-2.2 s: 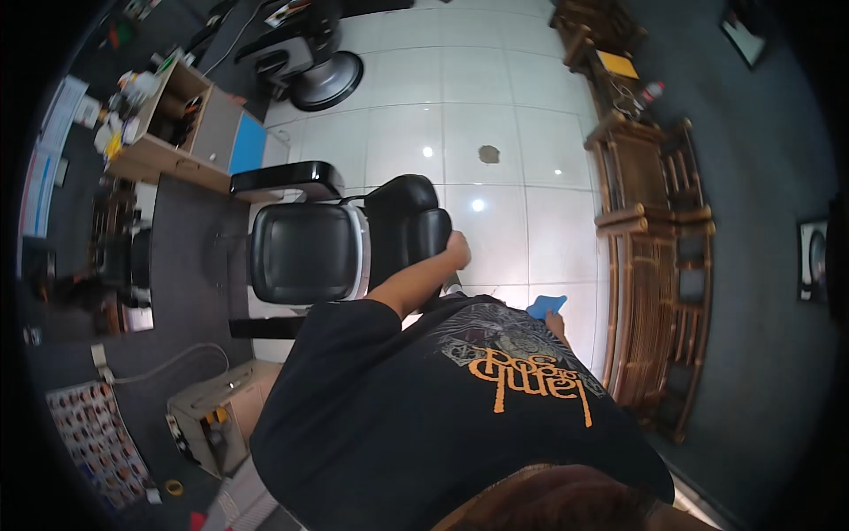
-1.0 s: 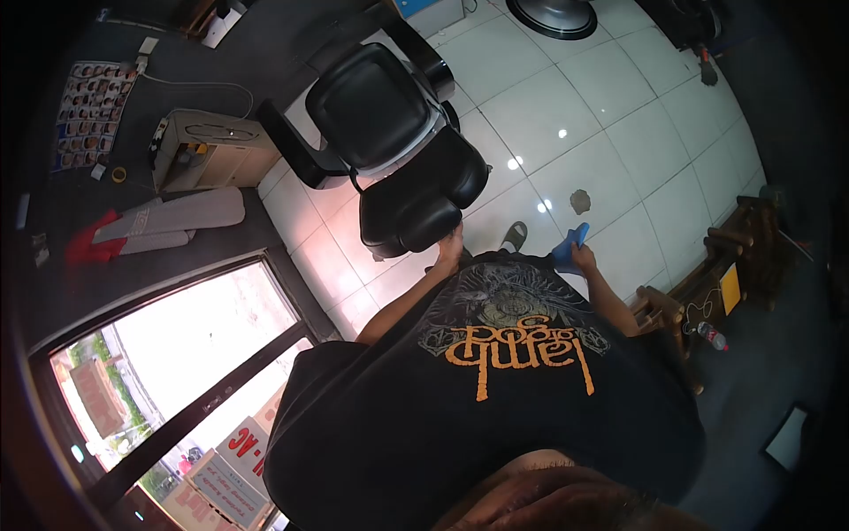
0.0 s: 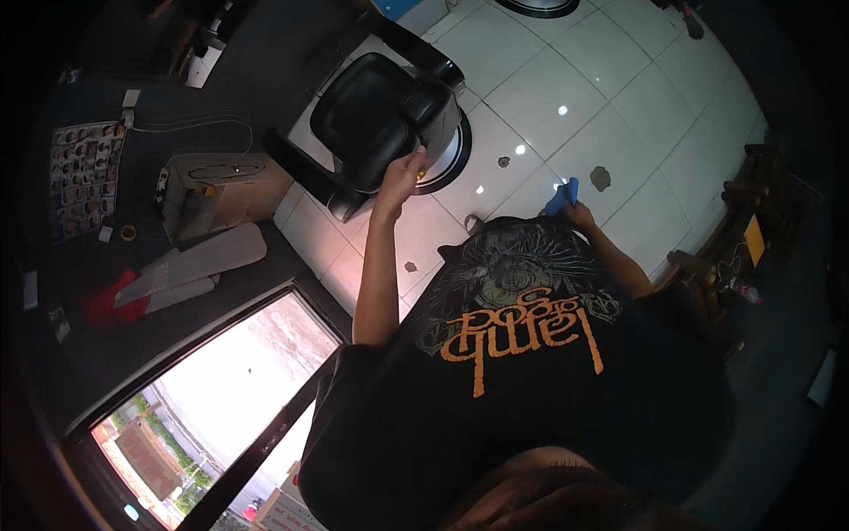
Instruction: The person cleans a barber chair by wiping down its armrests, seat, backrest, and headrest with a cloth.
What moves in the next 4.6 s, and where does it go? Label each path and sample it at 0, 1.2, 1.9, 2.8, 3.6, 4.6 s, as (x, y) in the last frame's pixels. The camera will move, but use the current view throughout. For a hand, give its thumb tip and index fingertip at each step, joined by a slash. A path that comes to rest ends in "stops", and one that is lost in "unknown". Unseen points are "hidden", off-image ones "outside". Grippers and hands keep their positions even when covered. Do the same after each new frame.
blue cloth: (564, 198) (495, 121) (484, 190) (428, 173) (425, 175) (421, 194)
left hand: (418, 147)/(422, 156) (415, 126)/(381, 107) (528, 137)/(542, 120) (511, 138)/(510, 131) (485, 150)/(462, 143) (479, 136)/(457, 126)
right hand: (564, 201)/(569, 204) (499, 123)/(503, 124) (479, 197)/(486, 197) (424, 168)/(411, 167) (421, 180)/(411, 174) (409, 191)/(399, 196)

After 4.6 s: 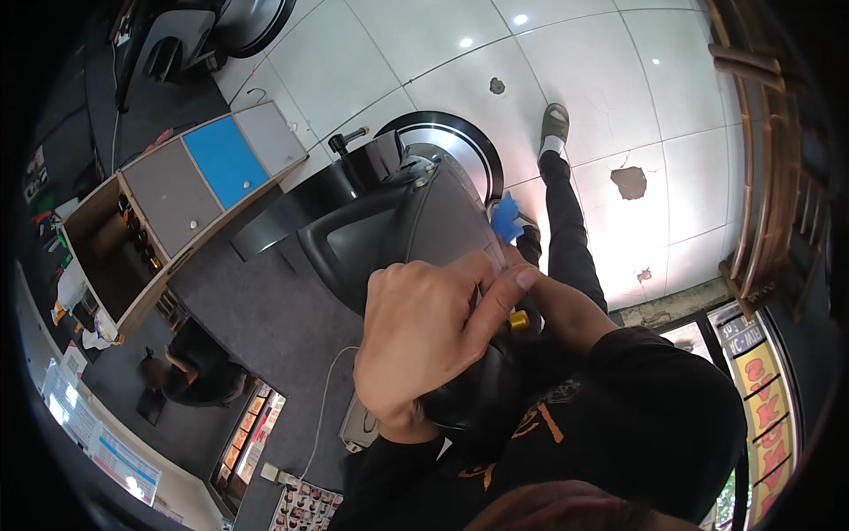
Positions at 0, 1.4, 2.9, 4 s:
blue cloth: (505, 218) (442, 138) (463, 156) (500, 258)
left hand: (525, 274)/(477, 301) (532, 282)/(487, 304) (523, 297)/(495, 306) (546, 286)/(493, 307)
right hand: (496, 233)/(495, 242) (441, 156)/(447, 159) (466, 177)/(465, 182) (498, 264)/(496, 260)

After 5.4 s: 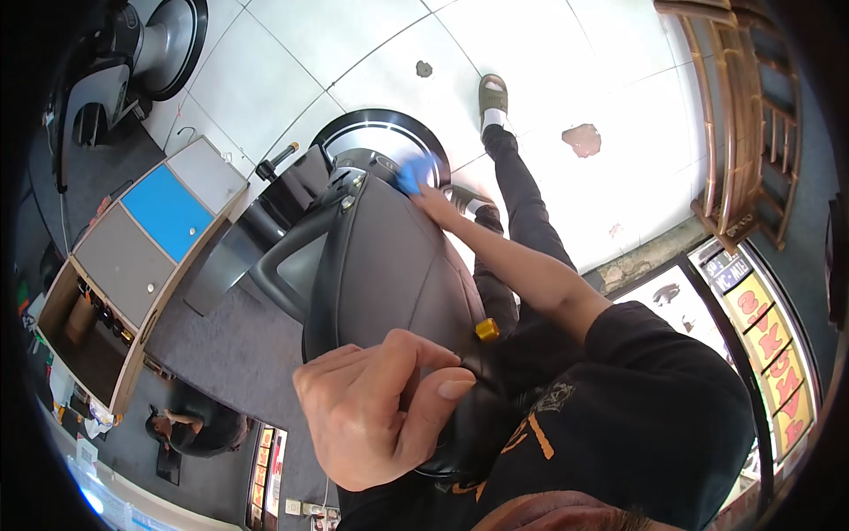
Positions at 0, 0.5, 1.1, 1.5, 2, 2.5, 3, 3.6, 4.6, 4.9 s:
blue cloth: (414, 174) (431, 204) (331, 140) (358, 162) (361, 161) (395, 175) (415, 184) (480, 255) (396, 165) (469, 256)
left hand: (476, 365)/(435, 366) (475, 367)/(432, 359) (474, 361)/(435, 368) (475, 361)/(421, 372) (465, 358)/(418, 369) (420, 355)/(405, 358) (411, 366)/(398, 364) (424, 371)/(397, 380) (404, 377)/(397, 370) (395, 384)/(393, 370)
right hand: (415, 196)/(409, 191) (449, 234)/(442, 225) (352, 160)/(357, 159) (387, 183)/(377, 177) (395, 186)/(378, 178) (418, 206)/(409, 199) (427, 223)/(417, 214) (478, 290)/(479, 285) (422, 203)/(412, 189) (468, 260)/(470, 255)

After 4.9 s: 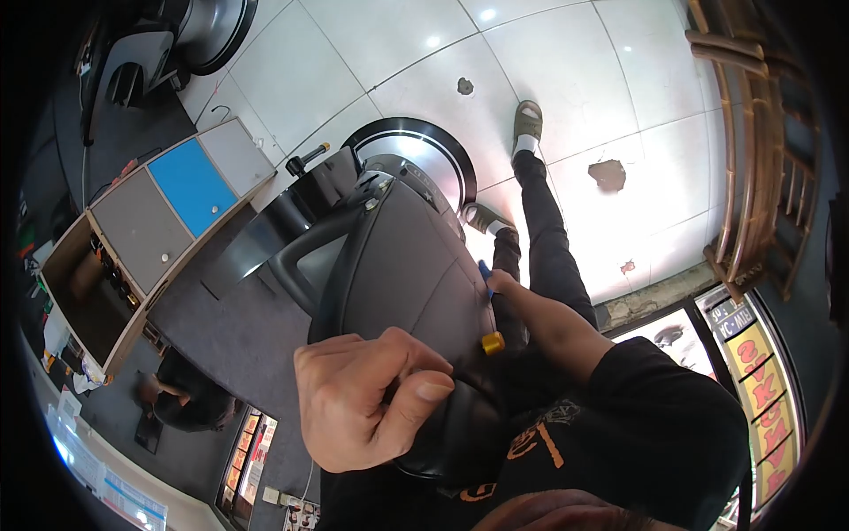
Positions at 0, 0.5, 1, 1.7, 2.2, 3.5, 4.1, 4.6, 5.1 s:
blue cloth: (486, 275) (421, 154) (479, 250) (373, 141) (477, 245) (537, 441) (309, 376) (456, 465) (307, 411)
black barber chair: (374, 265) (374, 265) (374, 265) (374, 265) (374, 265) (398, 339) (400, 262) (395, 267) (396, 278)
left hand: (449, 377)/(428, 369) (457, 379)/(426, 373) (463, 385)/(425, 373) (462, 386)/(425, 370) (427, 361)/(418, 366) (402, 488)/(397, 456) (405, 388)/(387, 385) (400, 387)/(399, 382) (401, 389)/(402, 385)
right hand: (484, 278)/(486, 274) (429, 168)/(421, 157) (484, 267)/(483, 262) (392, 161)/(380, 145) (469, 267)/(466, 262) (540, 457)/(531, 430) (338, 399)/(315, 354) (509, 475)/(469, 478) (334, 436)/(314, 390)

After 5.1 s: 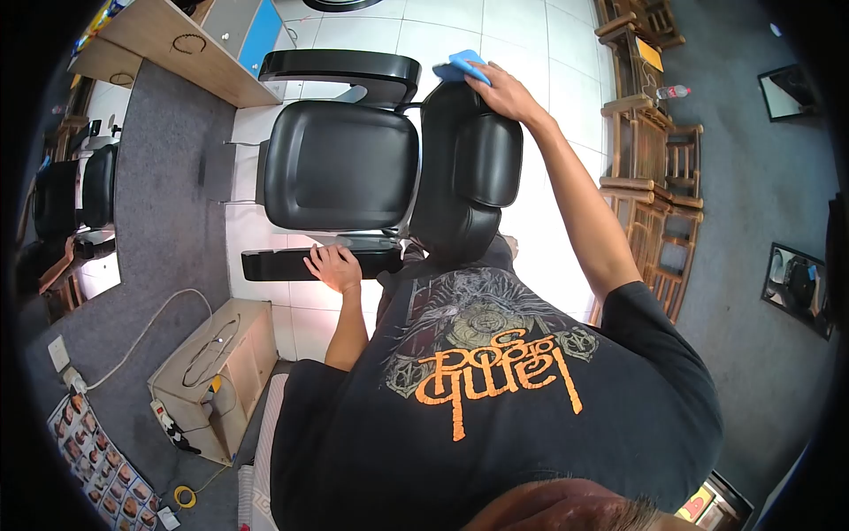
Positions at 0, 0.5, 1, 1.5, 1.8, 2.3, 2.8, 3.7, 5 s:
blue cloth: (462, 68) (484, 196) (475, 86) (483, 221) (449, 276) (489, 285) (481, 221) (485, 176) (433, 220)
left hand: (338, 246)/(338, 248) (339, 246)/(339, 249) (339, 247)/(338, 249) (327, 242)/(322, 245) (293, 240)/(286, 245) (283, 241)/(282, 245) (271, 231)/(268, 236) (299, 242)/(292, 243) (319, 242)/(312, 247)
right hand: (469, 79)/(467, 69) (502, 251)/(479, 224) (484, 87)/(487, 82) (450, 259)/(452, 246) (436, 303)/(436, 288) (533, 293)/(518, 272) (458, 232)/(472, 216) (490, 184)/(501, 157) (467, 215)/(454, 211)

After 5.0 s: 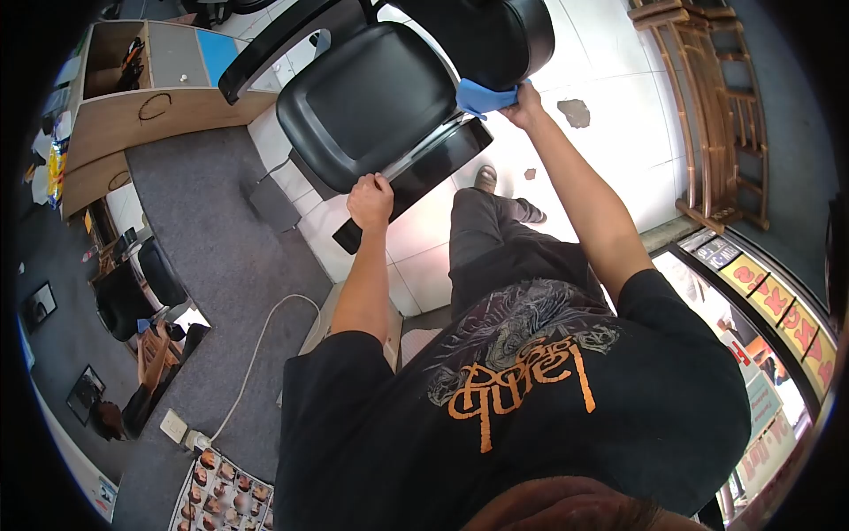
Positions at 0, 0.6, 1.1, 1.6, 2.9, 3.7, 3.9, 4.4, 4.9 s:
blue cloth: (484, 97) (494, 117) (517, 104) (631, 15) outside (513, 64) (525, 118) outside outside
left hand: (377, 174)/(374, 184) (377, 175)/(375, 186) (378, 175)/(375, 185) (376, 174)/(375, 185) (375, 175)/(375, 186) (375, 175)/(374, 187) (376, 176)/(374, 186) (373, 178)/(364, 181) outside
right hand: (517, 75)/(501, 79) (506, 83)/(487, 86) (549, 74)/(527, 73) (664, 36)/(632, 6) outside (500, 104)/(491, 90) (563, 84)/(530, 94) outside outside

